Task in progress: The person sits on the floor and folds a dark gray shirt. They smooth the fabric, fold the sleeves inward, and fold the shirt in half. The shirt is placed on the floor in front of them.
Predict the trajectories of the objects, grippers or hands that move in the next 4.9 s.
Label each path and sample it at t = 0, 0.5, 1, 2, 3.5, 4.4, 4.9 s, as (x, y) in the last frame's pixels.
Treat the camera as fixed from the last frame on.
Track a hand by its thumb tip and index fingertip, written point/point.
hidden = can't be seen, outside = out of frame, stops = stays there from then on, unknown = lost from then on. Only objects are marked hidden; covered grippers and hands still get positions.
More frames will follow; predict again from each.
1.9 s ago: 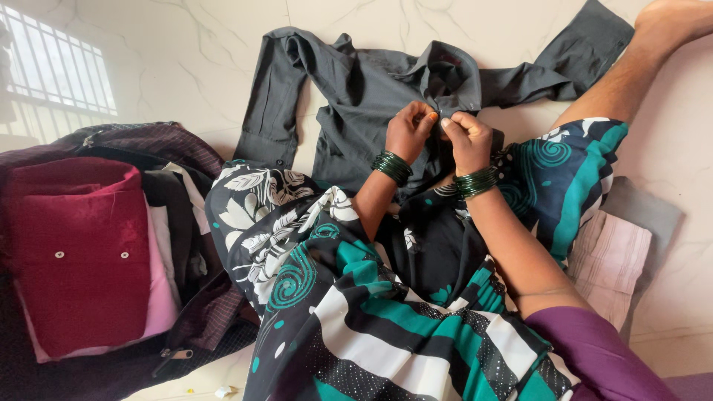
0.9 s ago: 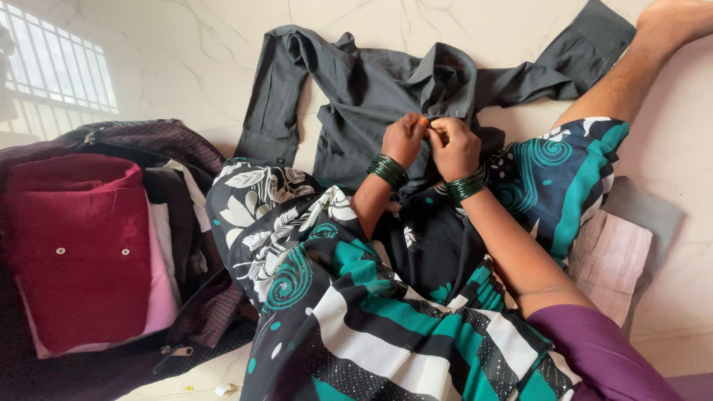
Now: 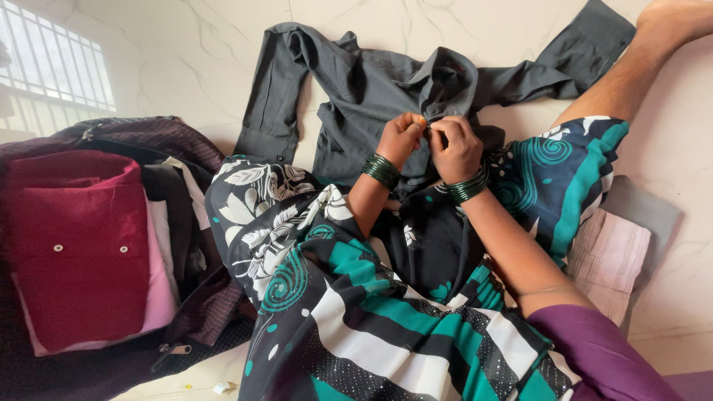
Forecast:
dark gray button-up shirt: (396, 107) (400, 109) (398, 125) (423, 79) (446, 31) stops
left hand: (423, 121)/(427, 124) (415, 134)/(409, 128) (355, 57)/(343, 41) outside (238, 183)/(210, 169) (149, 302)/(169, 270) (375, 188)/(367, 168)
right hand: (434, 126)/(437, 123) (480, 110)/(474, 108) (532, 81)/(563, 60) outside (610, 144)/(624, 137) (650, 146)/(648, 150) (622, 164)/(616, 156)

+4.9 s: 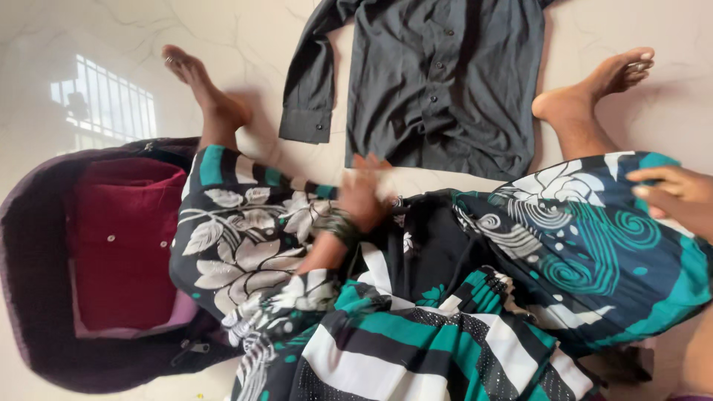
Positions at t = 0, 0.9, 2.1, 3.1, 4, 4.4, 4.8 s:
dark gray button-up shirt: (446, 67) (446, 67) (437, 79) (428, 81) (437, 87) (442, 96) (455, 100)
left hand: (386, 203)/(379, 183) (408, 238)/(398, 239) (395, 164)/(395, 153) (393, 147)/(388, 142) (375, 132)/(373, 134) (422, 192)/(414, 179) (388, 166)/(377, 141)
right hand: (640, 190)/(635, 183) (472, 201)/(475, 180) (474, 160)/(468, 155) (464, 148)/(472, 142) (457, 149)/(459, 147) (455, 175)/(456, 176) (456, 149)/(465, 118)

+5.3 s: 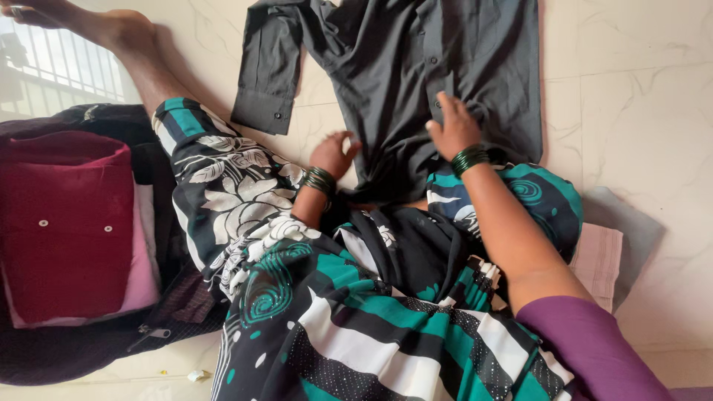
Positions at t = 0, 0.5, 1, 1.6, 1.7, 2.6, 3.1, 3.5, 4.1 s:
dark gray button-up shirt: (435, 78) (484, 65) (495, 67) (453, 86) (442, 99) (403, 80) (400, 87) stops
left hand: (359, 145)/(350, 134) (319, 150)/(318, 137) (404, 104)/(406, 96) (345, 157)/(329, 150) (334, 150)/(323, 148) (326, 142)/(293, 113) (324, 144)/(293, 120) stops
right hand: (432, 124)/(443, 95) (496, 109)/(509, 98) (427, 165)/(414, 145) (449, 139)/(458, 142) (456, 130)/(466, 128) (475, 111)/(499, 83) (571, 54)/(538, 15) (490, 86)/(514, 69) (505, 90)/(502, 86)

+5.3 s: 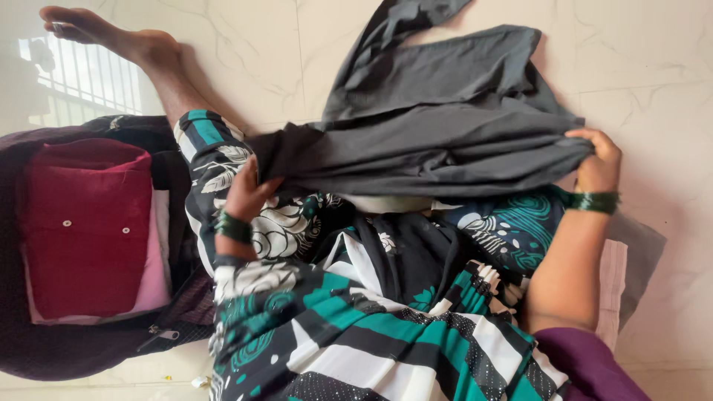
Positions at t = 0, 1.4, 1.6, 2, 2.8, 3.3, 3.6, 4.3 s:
dark gray button-up shirt: (429, 128) (492, 47) (488, 49) (469, 55) (455, 53) (455, 53) (455, 53) (461, 48)
left hand: (279, 178)/(272, 157) (359, 134)/(342, 109) (348, 95)/(344, 92) (256, 103)/(246, 92) (329, 152)/(304, 126) (329, 159)/(305, 134) (322, 102)/(301, 83) (339, 106)/(313, 101)
right hand: (582, 147)/(574, 134) (504, 120)/(499, 109) (504, 119)/(501, 109) (505, 122)/(502, 114) (542, 103)/(544, 92) (524, 99)/(542, 91) (516, 104)/(548, 88) (541, 95)/(580, 82)

